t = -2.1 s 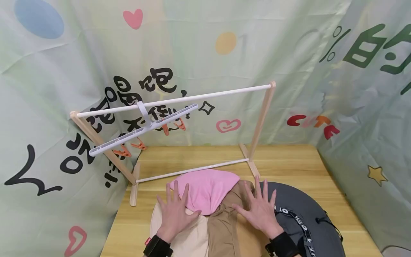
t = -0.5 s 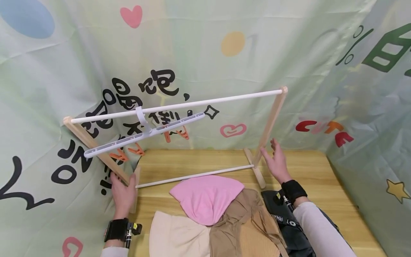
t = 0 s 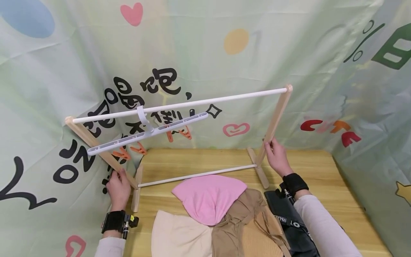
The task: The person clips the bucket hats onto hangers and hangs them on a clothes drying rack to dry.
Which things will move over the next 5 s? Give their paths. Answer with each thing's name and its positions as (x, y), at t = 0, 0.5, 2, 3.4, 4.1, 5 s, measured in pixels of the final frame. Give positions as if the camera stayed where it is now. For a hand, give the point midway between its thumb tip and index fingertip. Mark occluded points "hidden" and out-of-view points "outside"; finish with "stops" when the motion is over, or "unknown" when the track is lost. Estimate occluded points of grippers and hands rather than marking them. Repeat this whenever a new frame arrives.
wooden drying rack with white rails: (185, 104) (185, 104) (206, 99) (223, 94) (229, 92) (231, 93)
left hand: (124, 173) (123, 173) (141, 158) (155, 149) (159, 149) (165, 152)
right hand: (269, 140) (270, 144) (286, 147) (300, 149) (304, 147) (304, 148)

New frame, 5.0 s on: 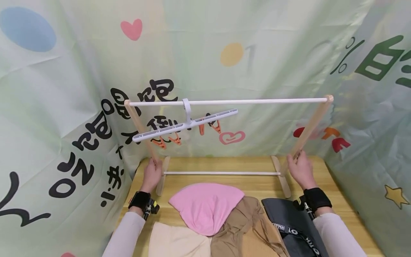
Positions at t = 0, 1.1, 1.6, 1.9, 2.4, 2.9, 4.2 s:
lavender hanger with orange clips: (189, 125) (186, 128) (193, 129) (196, 133) (197, 131) (209, 121) (237, 132)
left hand: (162, 161) (209, 185) (224, 197) (232, 200) (230, 199) (229, 197) (220, 184)
right hand: (297, 154) (226, 125) (222, 130) (222, 132) (223, 134) (231, 133) (249, 132)

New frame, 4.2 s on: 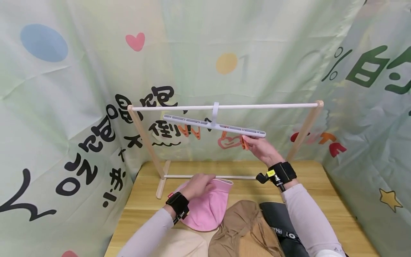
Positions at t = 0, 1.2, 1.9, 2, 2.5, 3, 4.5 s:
pink bucket hat: (207, 204) (223, 178) (233, 176) (234, 176) (238, 172) (238, 167) (242, 174)
left hand: (218, 186) (222, 164) (233, 161) (233, 160) (237, 163) (240, 160) (243, 158)

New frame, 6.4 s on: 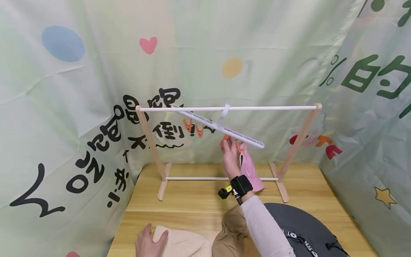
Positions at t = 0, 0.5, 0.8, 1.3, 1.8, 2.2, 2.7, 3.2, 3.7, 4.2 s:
cream bucket hat: (184, 244) (183, 244) (184, 242) (184, 240) (184, 235) (184, 229) (183, 217) (188, 190) (202, 167) (211, 159)
left hand: (162, 230) (161, 245) (165, 246) (164, 240) (165, 228) (166, 218) (164, 210) (174, 195) (196, 171) (211, 170)

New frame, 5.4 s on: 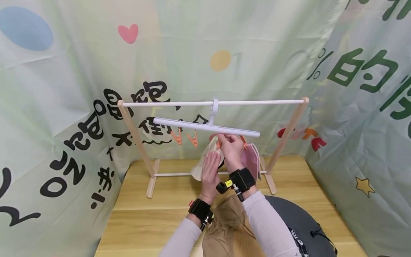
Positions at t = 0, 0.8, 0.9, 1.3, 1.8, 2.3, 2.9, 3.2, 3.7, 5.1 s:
cream bucket hat: (208, 158) (205, 151) (205, 151) (206, 152) (217, 153) (228, 157) (228, 161) (227, 158) stops
left hand: (220, 162) (222, 153) (222, 153) (222, 151) (223, 155) (223, 156) (221, 157) (209, 150) (194, 128) (200, 124)
right hand: (223, 135) (221, 136) (221, 135) (220, 135) (224, 143) (227, 157) (228, 173) (228, 190) (242, 202) (243, 211)

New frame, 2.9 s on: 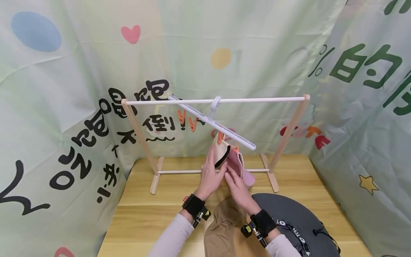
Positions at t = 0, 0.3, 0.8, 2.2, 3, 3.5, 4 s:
lavender hanger with orange clips: (210, 121) (210, 121) (210, 121) (216, 123) (223, 123) stops
brown bucket hat with tan mesh: (233, 231) (233, 231) (233, 231) (230, 225) (224, 224) (222, 218) (226, 206)
left hand: (222, 154) (210, 147) (195, 125) (201, 121) (205, 123) (211, 127) (218, 129)
right hand: (229, 170) (228, 187) (243, 199) (245, 208) (231, 199) (226, 188) (227, 177)

